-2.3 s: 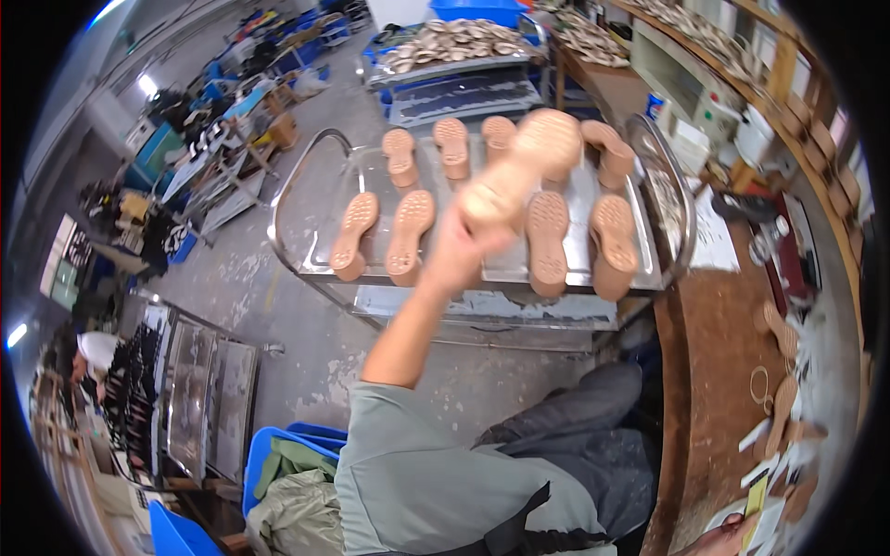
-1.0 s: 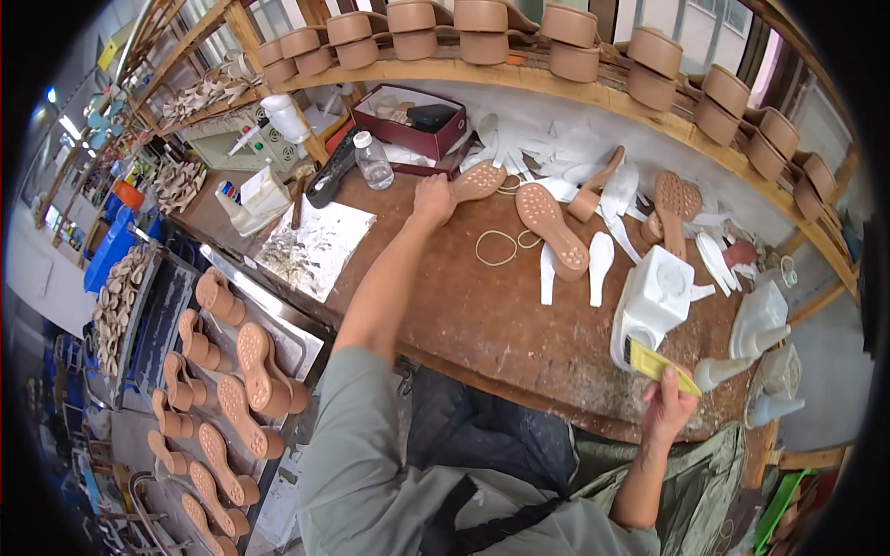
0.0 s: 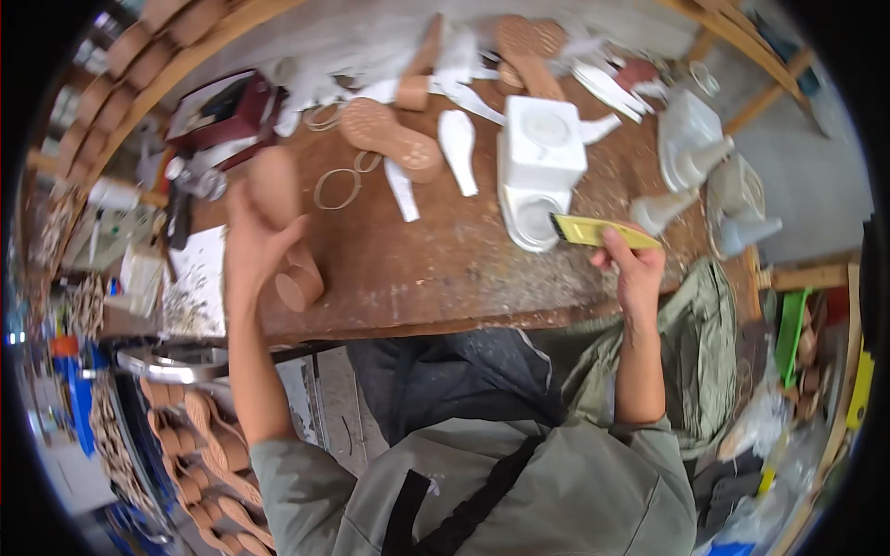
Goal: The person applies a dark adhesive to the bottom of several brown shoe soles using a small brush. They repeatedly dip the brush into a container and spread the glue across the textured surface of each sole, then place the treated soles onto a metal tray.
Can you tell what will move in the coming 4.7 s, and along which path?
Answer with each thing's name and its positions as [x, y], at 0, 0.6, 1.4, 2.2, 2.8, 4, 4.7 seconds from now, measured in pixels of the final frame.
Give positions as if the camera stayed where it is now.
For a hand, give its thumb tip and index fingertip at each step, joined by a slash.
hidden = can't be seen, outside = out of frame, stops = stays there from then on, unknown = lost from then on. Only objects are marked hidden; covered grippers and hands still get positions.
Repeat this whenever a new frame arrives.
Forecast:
brown heeled shoe sole: [282, 222] [449, 253] [434, 218] [437, 224] [458, 260] [455, 368] [437, 423]
yellow-handled glue brush: [604, 232] [564, 233] [572, 226] [561, 232] [565, 231] [547, 339] [539, 370]
left hand: [305, 225]/[254, 189] [461, 364]/[410, 293] [389, 348]/[330, 291] [416, 349]/[331, 291] [468, 361]/[410, 306] [392, 435]/[473, 387] [373, 424]/[478, 392]
right hand: [608, 231]/[603, 226] [563, 235]/[564, 227] [573, 222]/[569, 220] [560, 234]/[560, 228] [566, 228]/[562, 227] [563, 329]/[559, 309] [544, 372]/[547, 357]

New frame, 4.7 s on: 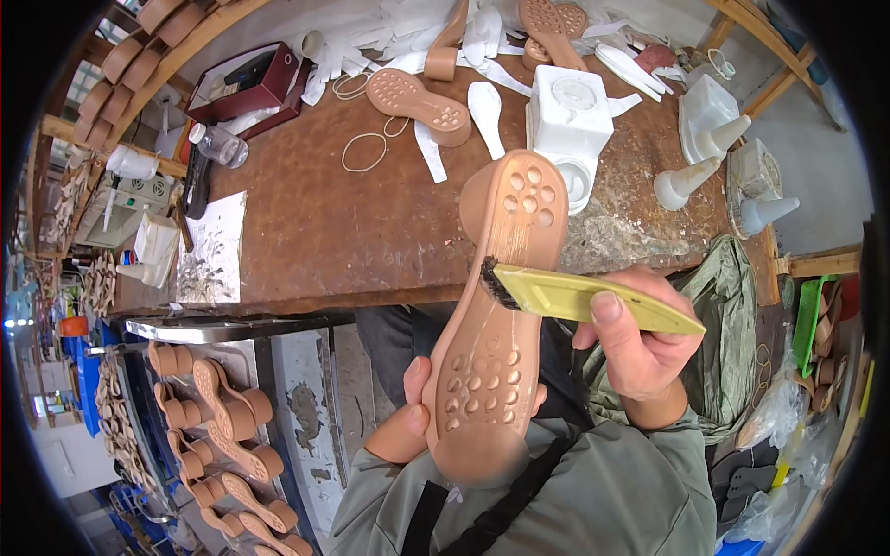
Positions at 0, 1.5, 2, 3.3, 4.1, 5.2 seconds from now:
brown heeled shoe sole: [495, 317] [512, 321] [496, 305] [471, 214] [493, 259] [501, 334]
yellow-handled glue brush: [587, 297] [631, 250] [546, 363] [597, 193] [541, 291] [515, 437]
left hand: [401, 370]/[515, 338] [399, 365]/[511, 342] [387, 327]/[493, 294] [503, 276]/[425, 236] [407, 342]/[460, 258] [537, 414]/[419, 335]
right hand: [592, 301]/[594, 283] [661, 238]/[645, 227] [547, 371]/[550, 353] [594, 191]/[592, 192] [547, 295]/[547, 278] [521, 442]/[523, 426]

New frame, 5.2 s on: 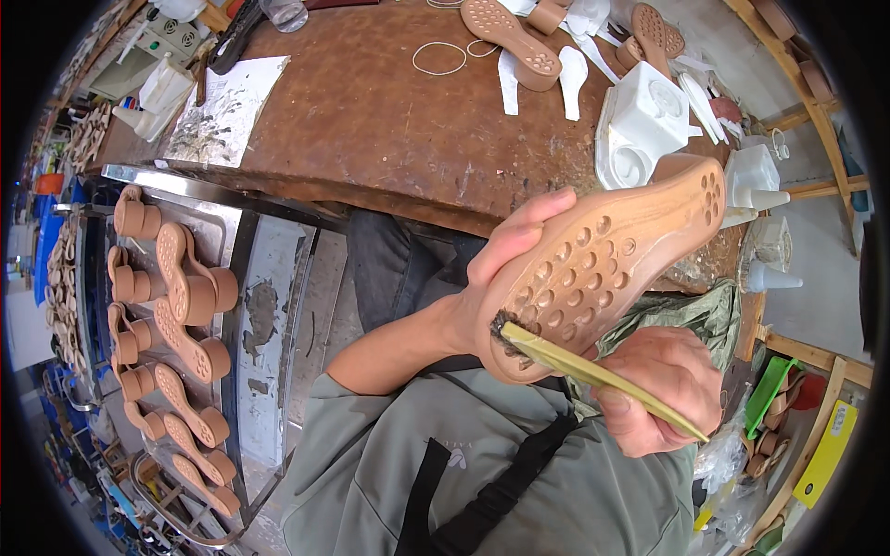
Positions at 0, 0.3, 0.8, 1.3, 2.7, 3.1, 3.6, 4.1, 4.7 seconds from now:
brown heeled shoe sole: [601, 261] [601, 288] [602, 316] [596, 324] [561, 262] [561, 259] [553, 257] [562, 278] [568, 280]
yellow-handled glue brush: [595, 375] [593, 381] [607, 396] [621, 384] [615, 289] [608, 322] [651, 303] [621, 274] [625, 289]
left hand: [586, 363]/[532, 228] [566, 380]/[558, 233] [546, 418]/[591, 251] [545, 409]/[603, 259] [468, 202]/[596, 185] [460, 193]/[592, 181] [491, 181]/[564, 161] [536, 199]/[571, 187] [558, 208]/[586, 189]
right hand: [594, 384]/[614, 361] [594, 386]/[613, 368] [610, 400]/[620, 382] [647, 390]/[632, 373] [611, 297]/[628, 272] [608, 332]/[622, 304] [660, 307]/[669, 285] [609, 286]/[549, 266] [606, 297]/[545, 316]

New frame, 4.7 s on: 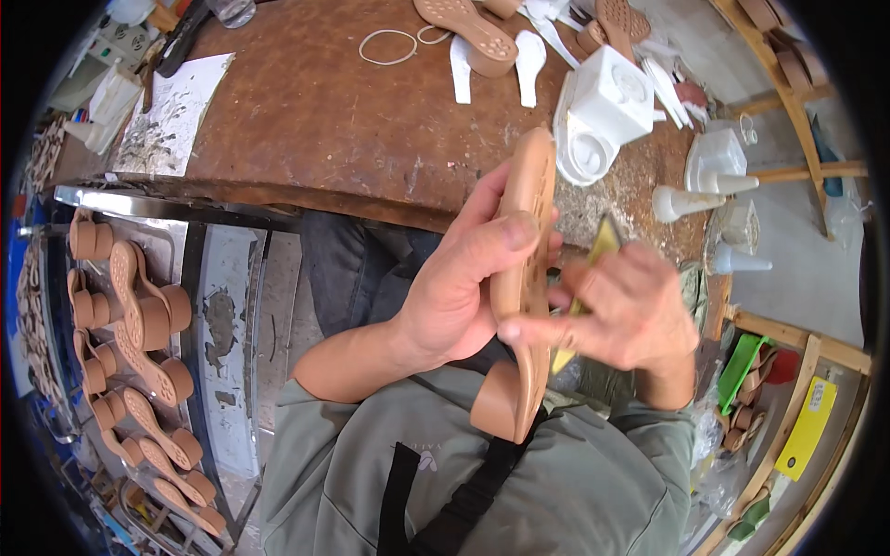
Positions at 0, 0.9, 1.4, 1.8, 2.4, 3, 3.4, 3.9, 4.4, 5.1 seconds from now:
brown heeled shoe sole: [523, 285] [553, 158] [570, 123] [559, 132] [513, 127] [515, 119] [516, 160] [505, 192] [506, 204] [501, 177]
yellow-handled glue brush: [587, 289] [617, 296] [627, 289] [630, 293] [613, 304] [614, 310] [618, 313] [663, 315] [664, 318] [624, 318]
left hand: [508, 211]/[541, 182] [503, 74]/[472, 46] [465, 217]/[428, 122] [394, 194]/[369, 112] [585, 194]/[307, 43] [573, 152]/[329, 26] [570, 217]/[333, 48] [527, 266]/[355, 50] [530, 311]/[314, 60] [449, 218]/[415, 103]
right hand: [566, 296]/[500, 325] [658, 317]/[620, 217] [675, 264]/[629, 203] [677, 265]/[628, 209] [660, 273]/[592, 204] [672, 264]/[598, 213] [644, 307]/[597, 223] [594, 351]/[615, 251] [597, 355]/[613, 258] [613, 330]/[607, 244]

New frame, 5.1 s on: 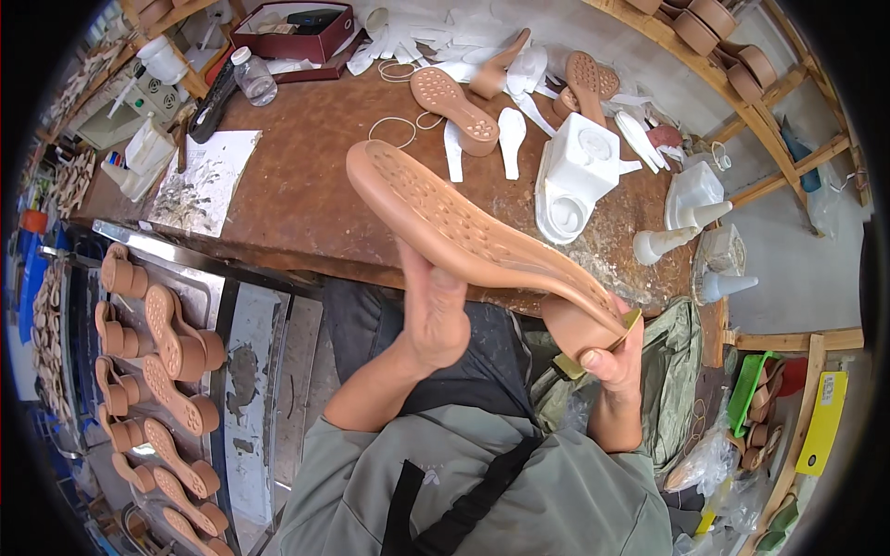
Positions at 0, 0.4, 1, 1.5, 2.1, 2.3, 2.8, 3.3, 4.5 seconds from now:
brown heeled shoe sole: [480, 243] [466, 238] [489, 261] [494, 259] [540, 263] [544, 267] [539, 274] [524, 275] [528, 335]
yellow-handled glue brush: [595, 347] [598, 313] [587, 232] [587, 233] [595, 243] [595, 262] [593, 332] [570, 385] [551, 419]
left hand: [440, 273]/[416, 192] [427, 237]/[489, 221] [469, 253]/[502, 261] [478, 251]/[501, 259] [514, 269]/[539, 273] [517, 281]/[545, 283] [506, 302]/[526, 283] [494, 279]/[531, 257] [514, 293]/[549, 311]
right hand: [581, 355]/[579, 290] [580, 293]/[582, 265] [586, 233]/[586, 227] [586, 230]/[582, 228] [597, 242]/[597, 234] [598, 263]/[602, 252] [591, 332]/[598, 321] [566, 389]/[581, 371] [560, 425]/[556, 412]

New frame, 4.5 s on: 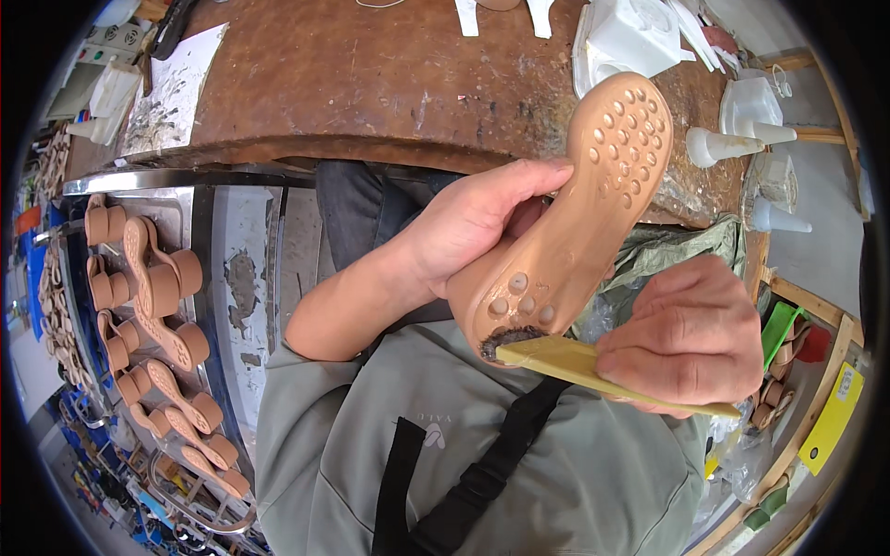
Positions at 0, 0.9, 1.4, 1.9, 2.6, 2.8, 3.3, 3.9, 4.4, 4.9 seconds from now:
brown heeled shoe sole: [573, 229] [568, 273] [579, 192] [563, 156] [577, 126] [484, 141] [482, 193] [501, 194] [564, 146] [593, 152]
yellow-handled glue brush: [605, 373] [660, 330] [713, 248] [701, 234] [727, 238] [762, 211] [678, 194] [714, 184] [733, 199] [729, 243]
left hand: [556, 166]/[601, 199] [591, 214]/[610, 233] [546, 167]/[575, 160] [543, 214]/[531, 138] [552, 249]/[525, 134] [391, 143]/[494, 152] [359, 263]/[472, 243] [388, 184]/[509, 212] [550, 277]/[511, 139] [544, 278]/[506, 147]
right hand: [616, 382]/[615, 365] [655, 330]/[642, 317] [706, 261]/[708, 238] [705, 239]/[707, 217] [643, 202]/[707, 176] [689, 172]/[742, 111] [577, 307]/[635, 30] [675, 164]/[659, 39] [624, 244]/[712, 67] [557, 294]/[733, 32]

